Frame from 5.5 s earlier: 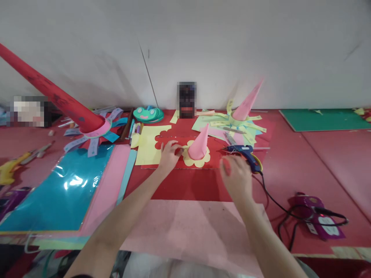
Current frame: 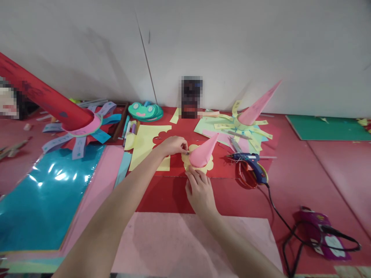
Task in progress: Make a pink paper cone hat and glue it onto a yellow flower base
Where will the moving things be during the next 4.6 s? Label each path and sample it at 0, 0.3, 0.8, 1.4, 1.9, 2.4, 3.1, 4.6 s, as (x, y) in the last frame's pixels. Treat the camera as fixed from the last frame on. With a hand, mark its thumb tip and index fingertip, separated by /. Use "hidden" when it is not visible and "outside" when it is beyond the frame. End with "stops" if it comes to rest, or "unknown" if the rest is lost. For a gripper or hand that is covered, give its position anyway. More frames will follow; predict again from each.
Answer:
pink paper cone hat with yellow flower base: (201, 155) (200, 155) (200, 156) (201, 155) (201, 154) (207, 149) (196, 149) (191, 153)
left hand: (188, 153)/(185, 152) (184, 148)/(183, 153) (185, 172)/(187, 160) (186, 172)/(189, 159) (183, 162)/(184, 145) (214, 156)/(204, 128) (205, 157)/(191, 129) (189, 192)/(192, 181)
right hand: (190, 181)/(185, 172) (190, 182)/(185, 172) (191, 181)/(185, 170) (196, 184)/(188, 172) (224, 181)/(218, 176) (249, 183)/(243, 178) (267, 177)/(261, 172) (254, 167)/(253, 165)

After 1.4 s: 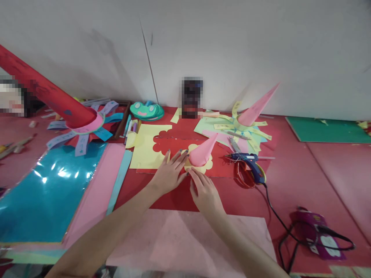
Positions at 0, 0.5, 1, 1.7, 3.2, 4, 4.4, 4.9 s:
pink paper cone hat with yellow flower base: (200, 154) (200, 153) (206, 148) (195, 148) (190, 151) (190, 151) (190, 154) (192, 148)
blue hot glue gun: (250, 161) (250, 161) (250, 161) (250, 161) (248, 158) (230, 160) (232, 160) (234, 158)
left hand: (185, 171)/(188, 158) (182, 160)/(183, 144) (213, 155)/(203, 128) (204, 156)/(190, 128) (188, 190)/(191, 179) (194, 177)/(199, 168) (185, 168)/(186, 164) (197, 157)/(189, 137)
right hand: (194, 182)/(187, 170) (222, 180)/(216, 175) (246, 182)/(240, 178) (264, 176)/(259, 172) (251, 166)/(251, 165) (231, 166)/(234, 161) (231, 166)/(236, 161) (234, 165)/(236, 161)

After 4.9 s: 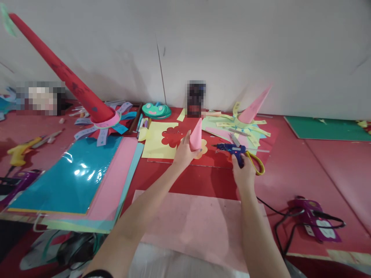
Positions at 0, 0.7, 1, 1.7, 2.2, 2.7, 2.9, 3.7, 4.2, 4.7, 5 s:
blue hot glue gun: (234, 150) (248, 154) (247, 153) (249, 158) (249, 158) (249, 158) (249, 158) (249, 155) (247, 150) (216, 157) (217, 157)
left hand: (201, 148)/(193, 131) (191, 156)/(184, 138) (189, 156)/(185, 142) (193, 156)/(185, 143) (193, 159)/(186, 143) (186, 163)/(187, 149) (184, 161)/(187, 149) (189, 162)/(192, 159) (188, 157)/(189, 160) stops
right hand: (234, 155)/(237, 154) (249, 157)/(252, 159) (251, 157)/(248, 157) (203, 157)/(198, 148) (202, 158)/(198, 150) (201, 159)/(197, 152) (203, 161)/(197, 151) (246, 159)/(253, 162) (249, 160)/(251, 154) (215, 166)/(224, 159) (217, 165)/(225, 158)

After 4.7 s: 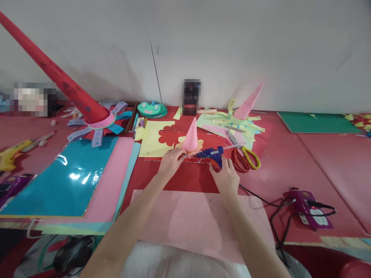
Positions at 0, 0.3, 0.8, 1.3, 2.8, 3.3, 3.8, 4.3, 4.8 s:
blue hot glue gun: (213, 154) (214, 153) (212, 151) (215, 151) (215, 151) (215, 152) (216, 152) (218, 153) (249, 155)
right hand: (213, 162)/(221, 156) (214, 162)/(222, 155) (216, 161)/(220, 152) (218, 161)/(223, 153) (217, 162)/(223, 153) (218, 161)/(223, 153) (218, 162)/(223, 154) (215, 162)/(222, 157) (242, 160)/(249, 164)

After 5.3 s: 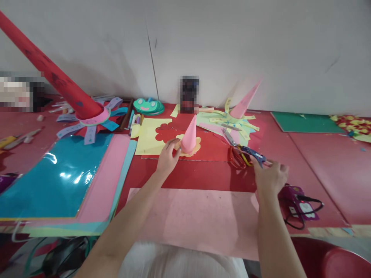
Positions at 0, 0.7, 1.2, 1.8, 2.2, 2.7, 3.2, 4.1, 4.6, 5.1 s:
left hand: (179, 147)/(180, 140) (178, 147)/(183, 137) (180, 150)/(183, 139) (179, 150)/(182, 139) (179, 149)/(181, 139) (179, 149)/(182, 140) (182, 150)/(183, 140) (185, 154)/(183, 141) stops
right hand: (255, 155)/(264, 160) (199, 143)/(193, 142) (198, 151)/(194, 149) (196, 158)/(191, 154) (200, 156)/(193, 155) (199, 155)/(194, 156) (200, 157)/(194, 156) (201, 160)/(193, 158) (201, 161)/(193, 155) (201, 161)/(193, 154)

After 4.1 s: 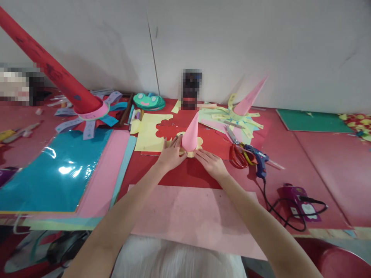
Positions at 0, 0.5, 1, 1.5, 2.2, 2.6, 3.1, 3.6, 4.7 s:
left hand: (185, 151)/(184, 138) (185, 152)/(183, 137) (183, 151)/(182, 136) (183, 151)/(181, 136) (186, 152)/(183, 137) (186, 152)/(183, 136) (180, 142)/(176, 124) (195, 146)/(188, 127) (178, 149)/(181, 139)
right hand: (202, 158)/(193, 155) (202, 159)/(193, 153) (201, 159)/(193, 152) (202, 159)/(192, 152) (203, 160)/(193, 152) (202, 159)/(193, 153) (209, 156)/(202, 148) (209, 157)/(200, 148) (204, 159)/(195, 150)

